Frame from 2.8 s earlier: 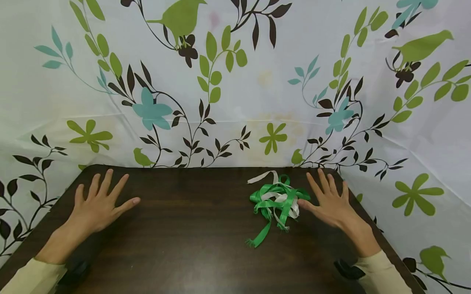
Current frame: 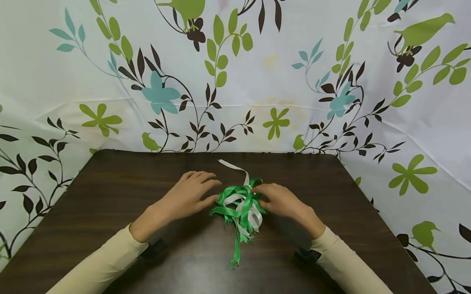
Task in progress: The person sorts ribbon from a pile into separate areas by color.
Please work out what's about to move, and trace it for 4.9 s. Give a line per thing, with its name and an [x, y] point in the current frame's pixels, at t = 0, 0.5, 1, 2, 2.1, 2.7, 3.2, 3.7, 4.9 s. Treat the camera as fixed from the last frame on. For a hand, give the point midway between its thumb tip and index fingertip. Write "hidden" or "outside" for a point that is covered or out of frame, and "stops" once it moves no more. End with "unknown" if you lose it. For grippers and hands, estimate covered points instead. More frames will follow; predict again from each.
green satin ribbon: [244, 192] [249, 192] [249, 193] [246, 189] [247, 187] [249, 176] [248, 168] [249, 161] [244, 156]
green satin ribbon: [229, 212] hidden hidden [252, 219] stops
left hand: [216, 193] [245, 195] [246, 197] [226, 187] [224, 186] [204, 176] [179, 162] [167, 153] [139, 151]
right hand: [253, 199] [254, 198] [251, 201] [263, 192] [266, 188] [276, 180] [286, 174] [297, 166] [320, 159]

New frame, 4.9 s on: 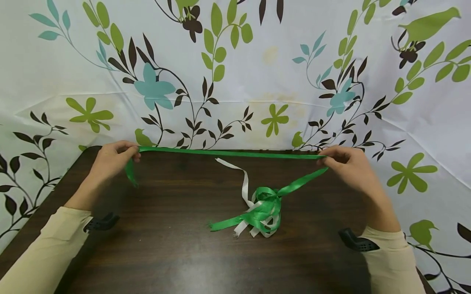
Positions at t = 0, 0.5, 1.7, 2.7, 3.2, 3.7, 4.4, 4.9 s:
green satin ribbon: [243, 154] [231, 152] [222, 159] [219, 154] [220, 154] [216, 155] stops
left hand: [132, 149] [121, 147] [106, 154] [110, 151] [108, 149] [98, 147] [170, 165] [177, 171]
right hand: [321, 158] [328, 155] [328, 163] [319, 154] [320, 154] [315, 160] [276, 187] [265, 196]

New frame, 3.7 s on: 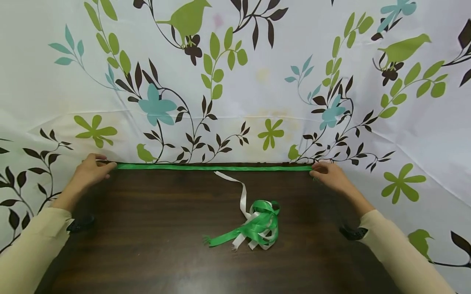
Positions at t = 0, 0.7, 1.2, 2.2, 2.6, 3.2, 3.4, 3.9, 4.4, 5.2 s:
green satin ribbon: [262, 220] [262, 220] [264, 216] [252, 210] [238, 210] [234, 208] [238, 204] [243, 199] [239, 199] [231, 195]
left hand: [101, 162] [171, 178] [177, 184] [208, 204] [233, 214] [224, 212] [221, 208] [210, 206] [188, 205] [149, 200]
right hand: [311, 171] [273, 198] [262, 207] [254, 207] [239, 214] [243, 213] [250, 209] [271, 201] [284, 199] [308, 196]

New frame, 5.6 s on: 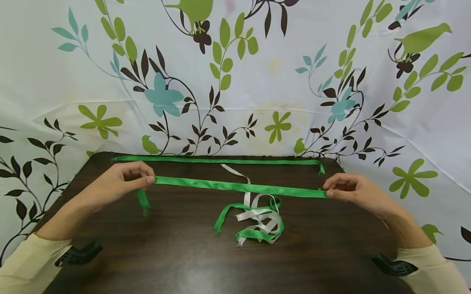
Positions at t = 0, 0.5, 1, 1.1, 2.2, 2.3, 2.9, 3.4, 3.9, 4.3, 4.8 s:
green satin ribbon: [239, 187] [236, 185] [234, 178] [233, 176] [221, 166] [221, 166] [221, 165] [222, 164] [218, 164] [222, 165] [222, 165]
left hand: [148, 182] [138, 174] [132, 173] [131, 172] [130, 164] [130, 164] [132, 162] [132, 162] [123, 157] [155, 170] [203, 193]
right hand: [328, 193] [332, 197] [329, 183] [328, 180] [306, 166] [305, 167] [305, 167] [304, 168] [300, 164] [283, 182] [267, 193]

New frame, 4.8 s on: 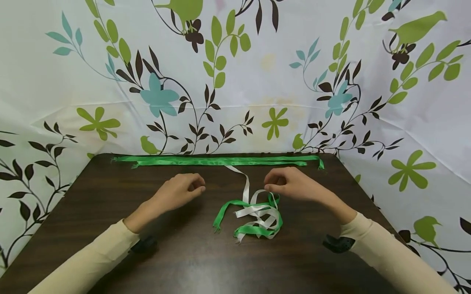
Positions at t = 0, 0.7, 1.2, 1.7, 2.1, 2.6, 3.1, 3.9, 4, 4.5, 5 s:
green satin ribbon: [258, 205] [259, 205] [259, 205] [259, 208] [256, 207] [251, 208] [240, 208] [227, 205] [227, 204] [223, 207] [222, 205]
white satin ribbon: [274, 213] [274, 213] [272, 202] [278, 203] [286, 205] [308, 206] [321, 205] stops
left hand: [201, 190] [232, 208] [230, 208] [219, 207] [207, 211] [191, 214] [177, 211] [164, 204] [163, 204] [158, 201] [160, 200]
right hand: [264, 189] [256, 192] [261, 194] [270, 199] [283, 202] [308, 205] [321, 202] [252, 186] [249, 186] [254, 194] [251, 190]

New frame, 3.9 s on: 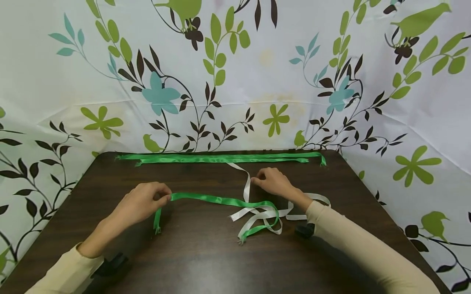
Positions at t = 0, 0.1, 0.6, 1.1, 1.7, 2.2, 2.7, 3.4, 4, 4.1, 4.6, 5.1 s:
green satin ribbon: [228, 201] [228, 201] [223, 204] [222, 202] [201, 210] [205, 223] [209, 210] [205, 193] [204, 187] [203, 186] [201, 181] [196, 197]
white satin ribbon: [247, 194] [246, 193] [250, 197] [253, 197] [242, 206] stops
left hand: [166, 200] [165, 200] [161, 197] [163, 196] [179, 218] [172, 213] [162, 199] [145, 182] [135, 175] [133, 174] [126, 169] [125, 169]
right hand: [253, 182] [250, 183] [255, 191] [252, 186] [184, 218] [200, 227] [221, 217] [253, 206] [269, 202] [272, 201] [283, 197] [269, 196]

